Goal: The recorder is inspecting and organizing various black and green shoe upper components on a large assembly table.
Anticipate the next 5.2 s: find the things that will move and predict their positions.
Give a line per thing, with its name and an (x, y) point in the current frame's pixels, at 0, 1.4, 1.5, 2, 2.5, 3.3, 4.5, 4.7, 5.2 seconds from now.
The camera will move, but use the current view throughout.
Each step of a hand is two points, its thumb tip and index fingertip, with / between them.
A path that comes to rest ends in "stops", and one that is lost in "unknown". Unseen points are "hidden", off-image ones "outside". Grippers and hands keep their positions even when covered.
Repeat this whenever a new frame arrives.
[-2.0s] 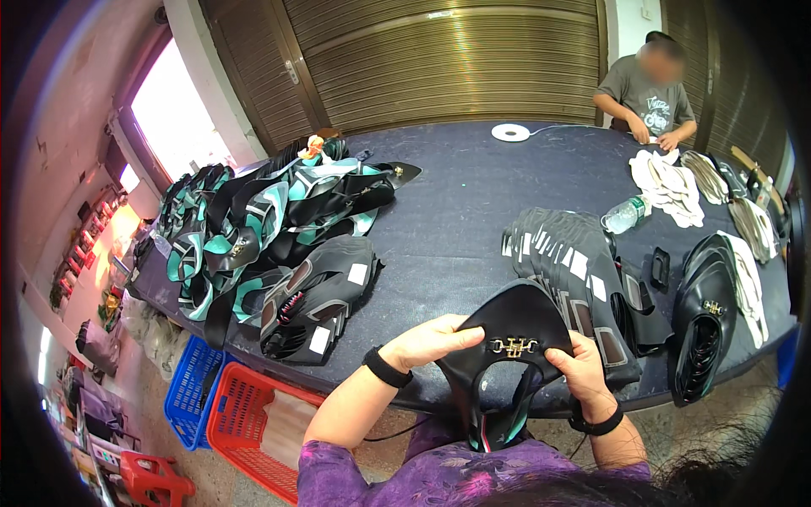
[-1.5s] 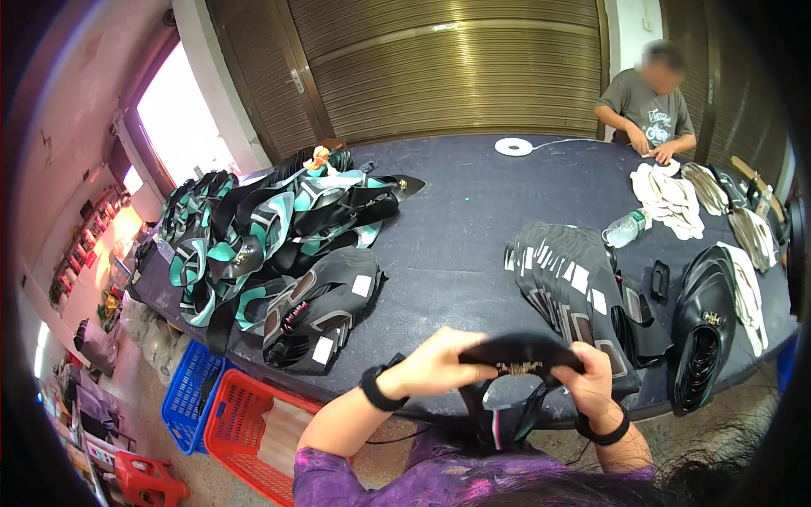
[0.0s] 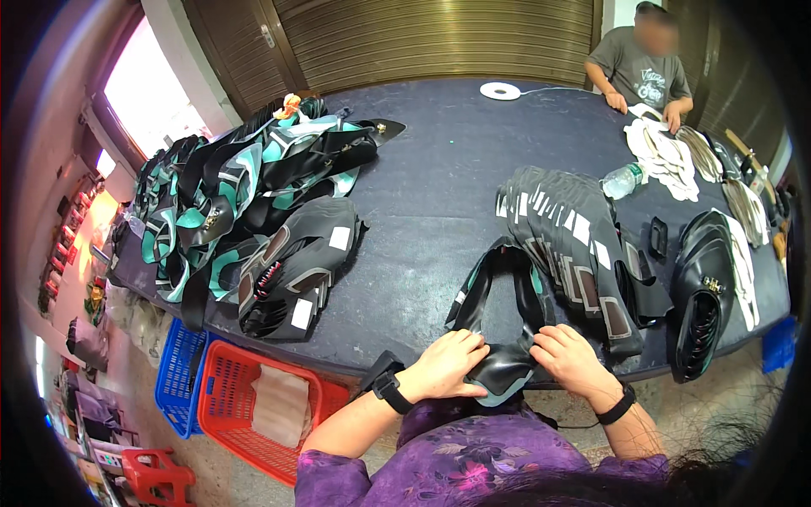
black shoe upper with gold buckle: (503, 349) (501, 347) (501, 350) (497, 353) (499, 350) (499, 349) (502, 333) (506, 329) (505, 316)
left hand: (482, 394)/(487, 349) (479, 391)/(489, 350) (480, 391)/(491, 347) (474, 382)/(500, 355) (471, 365)/(488, 347) (471, 374)/(493, 356) (465, 379)/(476, 334) (459, 362)/(475, 331) (449, 315)/(465, 292)
right hand: (545, 363)/(537, 350) (528, 359)/(523, 348) (530, 377)/(517, 357) (520, 384)/(511, 355) (516, 381)/(516, 348) (522, 379)/(507, 365) (525, 396)/(510, 384) (532, 400)/(517, 374) (490, 401)/(470, 363)

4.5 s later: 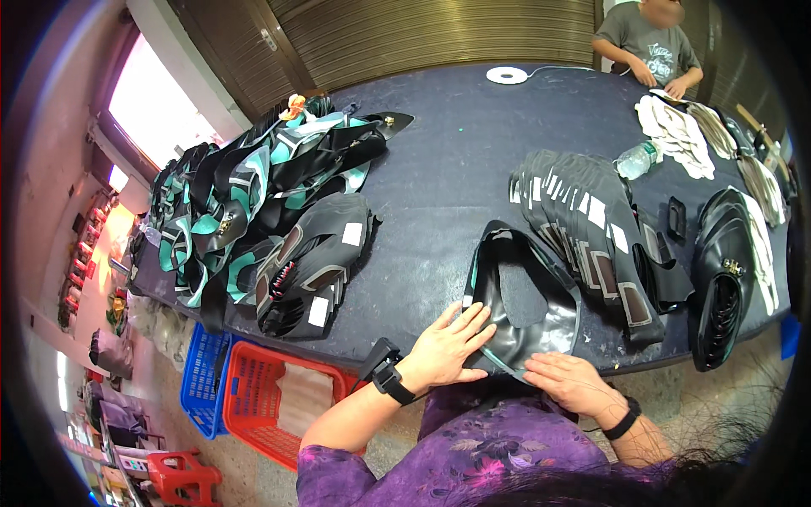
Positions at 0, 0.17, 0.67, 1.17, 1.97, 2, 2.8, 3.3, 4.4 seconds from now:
black shoe upper with gold buckle: (520, 323) (524, 318) (523, 305) (487, 323) (480, 332) (479, 331) (495, 283) (485, 294) (519, 304)
left hand: (483, 370)/(493, 325) (478, 354)/(493, 321) (466, 307)/(481, 282) (455, 377)/(456, 342) (438, 364)/(441, 339) (436, 363)/(438, 340) (456, 375)/(456, 367) (430, 335)/(441, 309) (512, 386)/(531, 343)
right hand: (544, 387)/(529, 375) (551, 391)/(536, 365) (509, 392)/(488, 355) (503, 380)/(497, 345) (500, 386)/(478, 361) (496, 380)/(474, 356) (475, 368)/(479, 359) (527, 362)/(518, 338) (556, 358)/(546, 336)

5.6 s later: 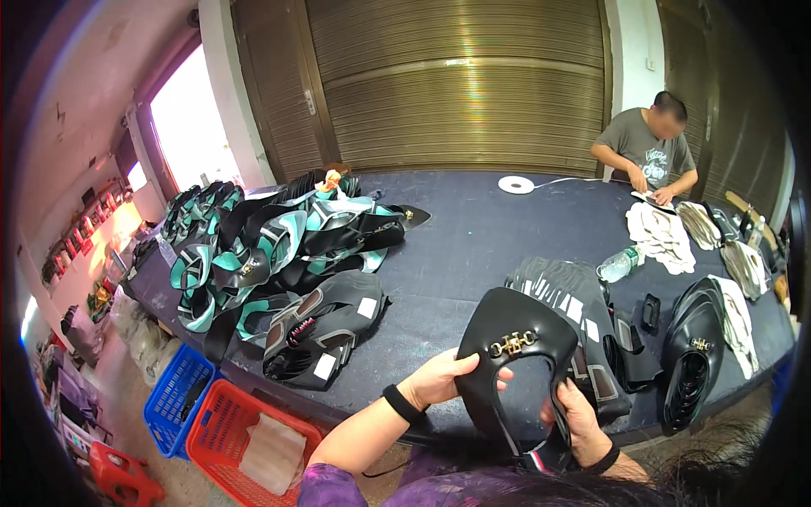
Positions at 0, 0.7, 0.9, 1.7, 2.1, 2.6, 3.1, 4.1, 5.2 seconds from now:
black shoe upper with gold buckle: (514, 355) (523, 363) (520, 357) (517, 418) (510, 423) (518, 408) (685, 384) (700, 340) (700, 340)
left hand: (471, 357)/(499, 353) (488, 356)/(513, 354) (484, 353)/(513, 352) (483, 395)/(515, 402) (482, 400)/(513, 408) (483, 394)/(513, 386) (493, 405)/(502, 400) (327, 270)/(323, 264) (339, 249)/(332, 225)
right hand: (561, 384)/(553, 379) (563, 368)/(553, 348) (556, 351)/(546, 345) (533, 382)/(535, 379) (530, 384)/(533, 385) (592, 402)/(580, 395) (701, 416)/(696, 412) (647, 352)/(637, 338) (306, 263)/(302, 248)

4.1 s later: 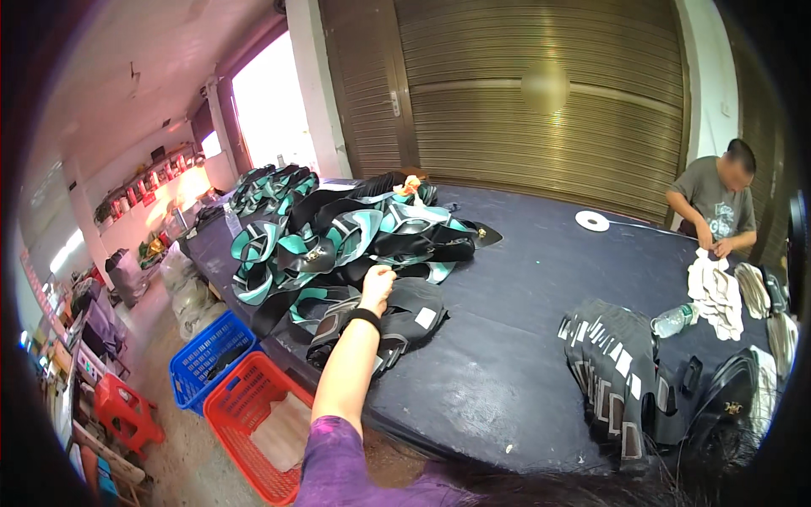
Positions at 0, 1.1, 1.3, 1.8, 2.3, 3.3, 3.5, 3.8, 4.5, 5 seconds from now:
bunch of black and teal shoe uppers: (399, 232) (399, 232) (399, 232) (406, 238) (448, 243) (521, 314) (510, 309) stops
black buckled shoe upper with teal lining: (312, 255) (312, 255) (312, 255) (312, 255) (312, 255) (312, 255) (312, 255) (312, 255) (314, 270) (321, 272)
left hand: (392, 273)/(390, 267) (408, 254)/(405, 230) (394, 253)/(392, 229) (398, 255)/(397, 254) (456, 257)/(455, 256) (494, 323)/(510, 290) (407, 386)/(437, 346) (404, 367)/(413, 346) (313, 292)/(302, 276) (308, 296)/(311, 273)
right hand: (678, 416)/(674, 400) (372, 261)/(371, 246) (368, 255)/(361, 241) (382, 254)/(377, 240) (449, 288)/(448, 276) (517, 462)/(516, 433) (514, 437)/(525, 391) (520, 407)/(522, 374) (529, 404)/(528, 373) outside

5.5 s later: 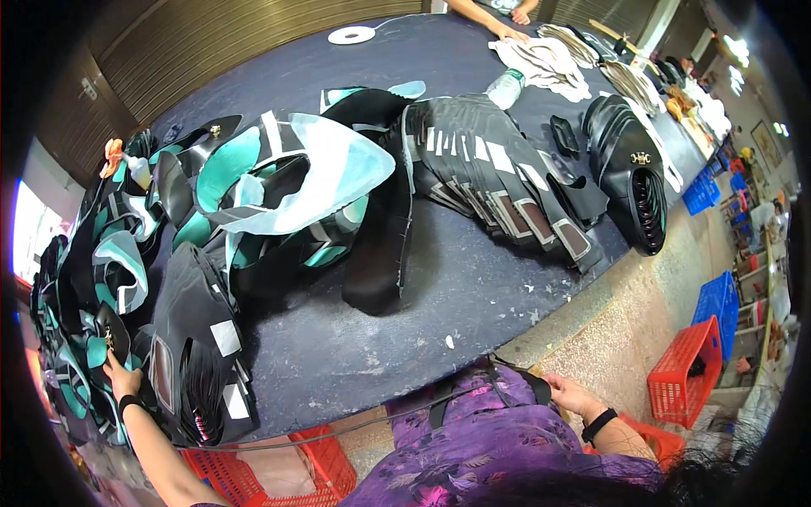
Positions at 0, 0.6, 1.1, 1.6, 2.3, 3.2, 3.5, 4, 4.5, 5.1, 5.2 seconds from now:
stack of grey-black shoe pieces with white labels: (196, 345) (196, 345) (196, 345) (196, 345) (196, 345) (196, 345) (196, 345) (196, 345) (196, 345) (234, 354) (235, 355)
black buckled shoe upper with teal lining: (110, 338) (108, 339) (108, 337) (114, 339) (121, 335) (69, 342) (70, 334) (183, 241) (167, 275) (145, 236) (163, 157)
left hand: (132, 373)/(104, 346) (124, 370)/(103, 347) (122, 366)/(108, 350) (128, 369)/(108, 353) (149, 366)/(118, 345) (49, 331)/(50, 330) (41, 323)/(45, 328) (167, 262)/(160, 243) (186, 337)/(148, 301) (215, 410)/(161, 390) (223, 409)/(166, 387)
right hand: (539, 391)/(534, 385) (535, 401)/(537, 407) (557, 389)/(560, 392) (517, 368)/(523, 368) (520, 360)/(519, 356) (525, 357)/(517, 349) (541, 353)/(530, 343) (494, 341)/(450, 277) (201, 335)/(161, 300) (157, 199)/(161, 175) (185, 114)/(198, 99)

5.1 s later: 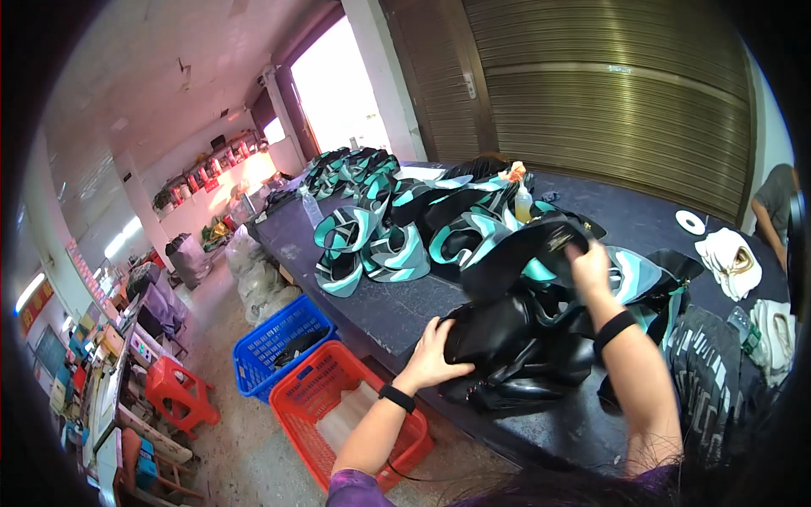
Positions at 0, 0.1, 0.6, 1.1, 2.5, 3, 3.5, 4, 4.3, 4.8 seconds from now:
stack of grey-black shoe pieces with white labels: (507, 355) (505, 355) (507, 359) (494, 359) (511, 349) (517, 368) stops
black buckled shoe upper with teal lining: (539, 251) (582, 226) (668, 313) (677, 293) (677, 293) (677, 293) (685, 287) (736, 360) (748, 387) (726, 415)
black and teal shoe upper with grey trim: hidden hidden hidden hidden (666, 364) (666, 364) (666, 364) (673, 351) (677, 330) (626, 272)
left hand: (466, 362)/(448, 317) (465, 368)/(452, 320) (466, 352)/(469, 326) (463, 351)/(440, 308) (434, 332)/(428, 304) (389, 320)/(378, 314) (489, 426)/(497, 403) (641, 390)/(662, 349) (669, 293)/(665, 292) (592, 274)/(580, 255)
right hand: (569, 244)/(576, 234) (611, 219)/(618, 216) (704, 315)/(705, 304) (503, 343)/(514, 336) (681, 439)/(694, 411) (694, 405)/(710, 369) (700, 332)/(707, 311) (733, 405)/(748, 370) (743, 439)/(760, 413) (717, 467)/(729, 449)

